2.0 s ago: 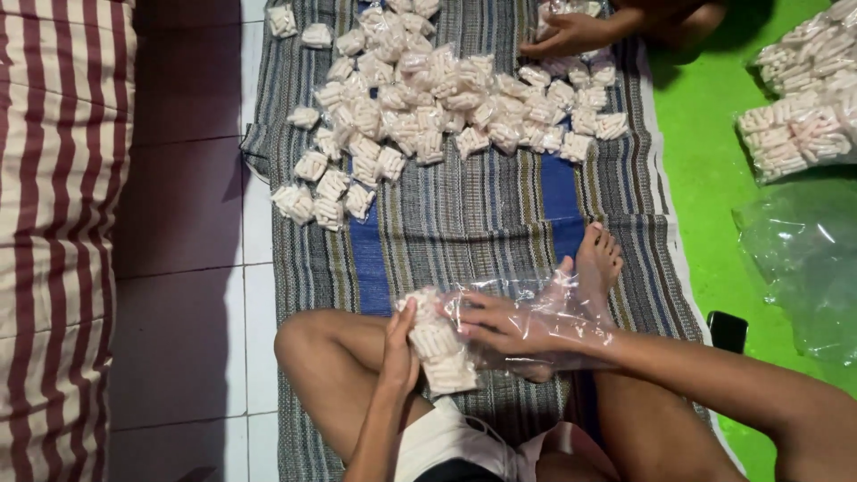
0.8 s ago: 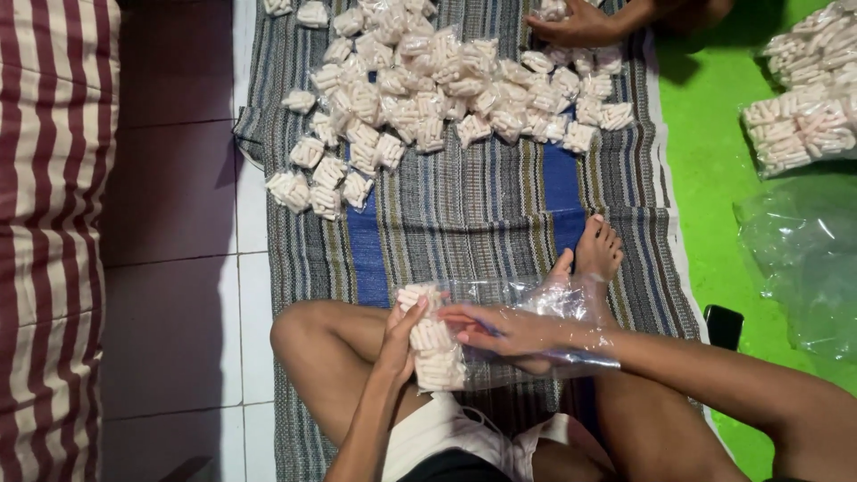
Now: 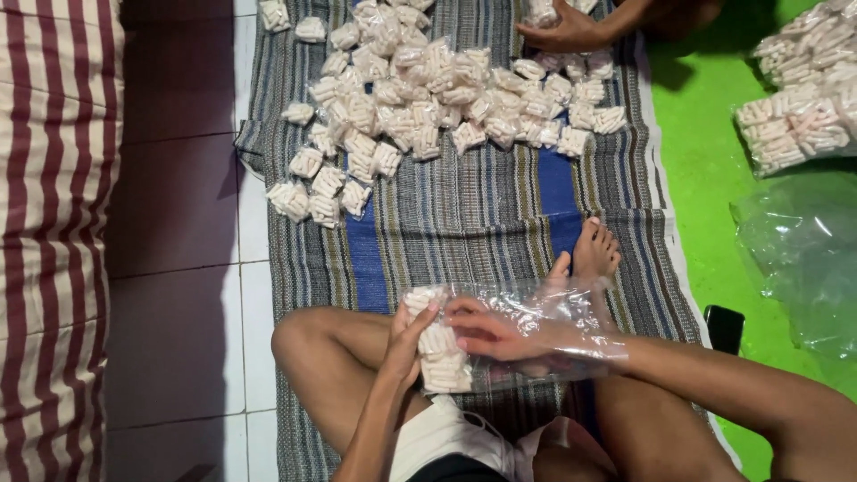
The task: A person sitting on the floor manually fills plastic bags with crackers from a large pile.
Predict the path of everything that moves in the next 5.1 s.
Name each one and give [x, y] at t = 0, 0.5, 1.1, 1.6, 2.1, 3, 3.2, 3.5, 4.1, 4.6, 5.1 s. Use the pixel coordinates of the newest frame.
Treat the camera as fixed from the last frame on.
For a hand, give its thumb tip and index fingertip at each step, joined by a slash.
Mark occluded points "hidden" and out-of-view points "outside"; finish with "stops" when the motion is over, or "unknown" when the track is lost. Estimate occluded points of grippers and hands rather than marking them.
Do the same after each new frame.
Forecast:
clear plastic bag of cracker packets: [485, 336] [489, 328] [488, 327] [483, 318] [423, 271] [322, 300] [341, 255] [369, 241] [442, 261] [486, 277] [493, 275]
small packet of white crackers: [324, 210] [324, 210] [324, 210] [324, 210] [324, 210] [324, 210] [335, 175] [354, 139] [525, 173] [542, 203] [550, 189]
left hand: [436, 307]/[427, 289] [443, 299]/[433, 281] [449, 303]/[435, 283] [433, 297]/[429, 282] [364, 259]/[356, 247] [270, 269]/[284, 255] [274, 256]/[298, 241] [297, 233]/[310, 222] [399, 222]/[396, 227] [498, 261]/[466, 250] [526, 295]/[515, 287]
right hand: [460, 344]/[440, 321] [467, 338]/[446, 322] [476, 338]/[448, 305] [466, 329]/[440, 297] [469, 261]/[449, 274] [345, 199]/[334, 179] [362, 195]/[361, 178] [400, 108]/[393, 118] [536, 216]/[546, 173] [554, 268]/[561, 212] [576, 268]/[580, 204]

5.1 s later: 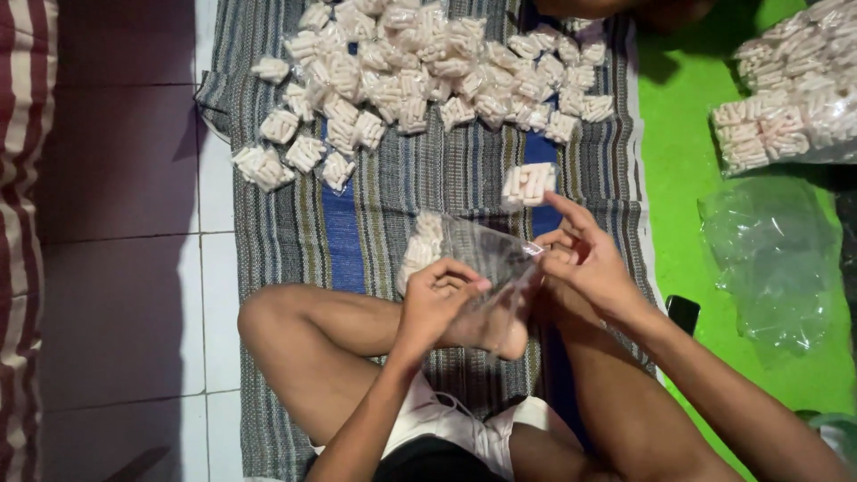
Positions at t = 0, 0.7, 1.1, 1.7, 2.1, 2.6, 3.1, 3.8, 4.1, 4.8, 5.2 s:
clear plastic bag of cracker packets: [458, 265] [454, 265] [449, 260] [451, 262] [454, 276] [449, 272] [449, 276] [456, 294] [460, 298] [464, 299] [464, 290]
small packet of white crackers: [529, 183] [483, 258] [455, 248] [454, 256] [443, 267] [456, 287] [459, 265] [464, 280] [462, 277] [454, 278] [448, 279]
left hand: [490, 288]/[479, 278] [491, 275]/[482, 274] [520, 276]/[516, 275] [418, 242]/[396, 230] [421, 240]/[419, 238] [411, 231]/[417, 234] [404, 236]/[410, 236] [437, 266]/[420, 253] [455, 289]/[417, 235] [463, 297]/[411, 234] [461, 287]/[388, 228]
right hand: [541, 264]/[551, 198] [508, 327]/[496, 291] [501, 285]/[542, 239] [485, 268]/[478, 241] [476, 284]/[463, 266] [464, 284]/[456, 265] [477, 266]/[472, 246] [482, 290]/[469, 262] [477, 298]/[462, 262] [471, 299]/[454, 260] [474, 300]/[454, 261]

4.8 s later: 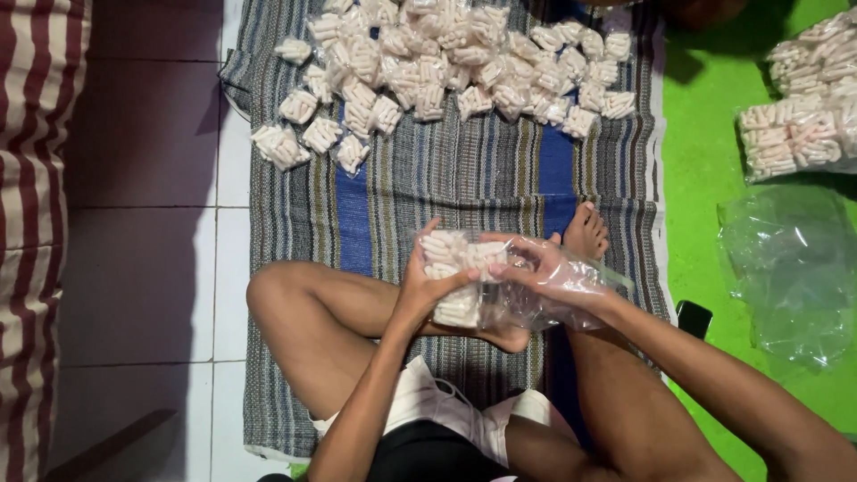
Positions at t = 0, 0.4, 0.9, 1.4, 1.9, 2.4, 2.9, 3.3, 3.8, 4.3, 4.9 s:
clear plastic bag of cracker packets: [487, 284] [487, 275] [490, 282] [491, 279] [490, 280] [494, 287] [498, 290] [488, 299] [488, 293] [491, 301] [485, 299]
small packet of white crackers: [485, 257] [478, 259] [470, 262] [471, 258] [464, 253] [462, 260] [462, 263] hidden hidden hidden hidden
left hand: [486, 282]/[437, 218] [485, 271]/[415, 210] [496, 284]/[418, 218] [482, 268]/[425, 213] [486, 276]/[431, 214] [487, 288]/[436, 220] [470, 278]/[435, 235] [466, 304]/[446, 251] [458, 285]/[446, 241] [467, 292]/[453, 250] [465, 294]/[451, 238]
right hand: [494, 284]/[479, 245] [497, 286]/[479, 246] [489, 287]/[476, 254] [489, 275]/[479, 246] [480, 276]/[485, 264] [481, 286]/[485, 269] [474, 280]/[479, 278] [474, 296]/[475, 286] [471, 285]/[470, 268] [463, 282]/[466, 270] [457, 279]/[464, 278]

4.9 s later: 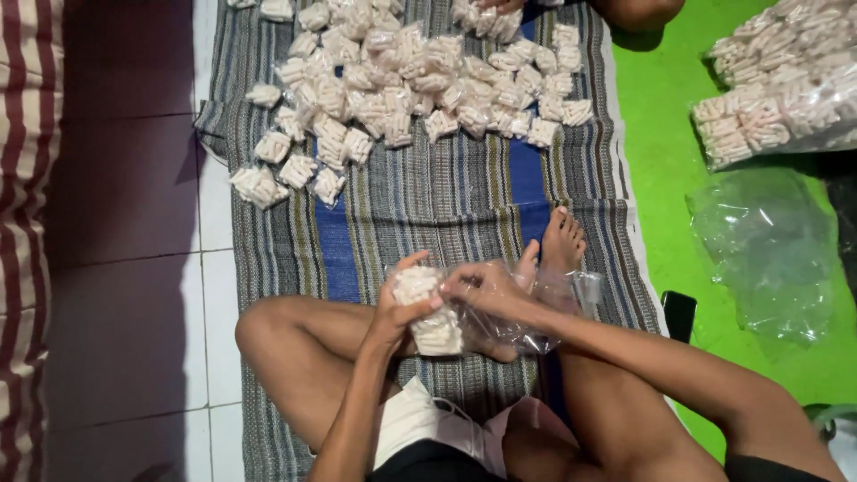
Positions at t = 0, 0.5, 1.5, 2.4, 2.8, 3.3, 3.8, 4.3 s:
clear plastic bag of cracker packets: [469, 311] [471, 307] [411, 276] [418, 275] [456, 296] [458, 293] [458, 293] [451, 296]
small packet of white crackers: [328, 185] [328, 185] [328, 185] [328, 185] [328, 185] [335, 183] [388, 173] [487, 245]
left hand: [446, 308]/[428, 255] [457, 312]/[432, 263] [378, 278]/[358, 258] [406, 222]/[404, 230] [431, 364]/[445, 326] [348, 195]/[339, 175] [380, 201]/[368, 156] [466, 271]/[465, 222]
right hand: [438, 294]/[445, 293] [445, 294]/[452, 294] [474, 285]/[454, 282] [482, 323]/[466, 322] [466, 346]/[454, 337] [518, 304]/[509, 286] [538, 242]/[537, 228] [501, 274]/[495, 230]

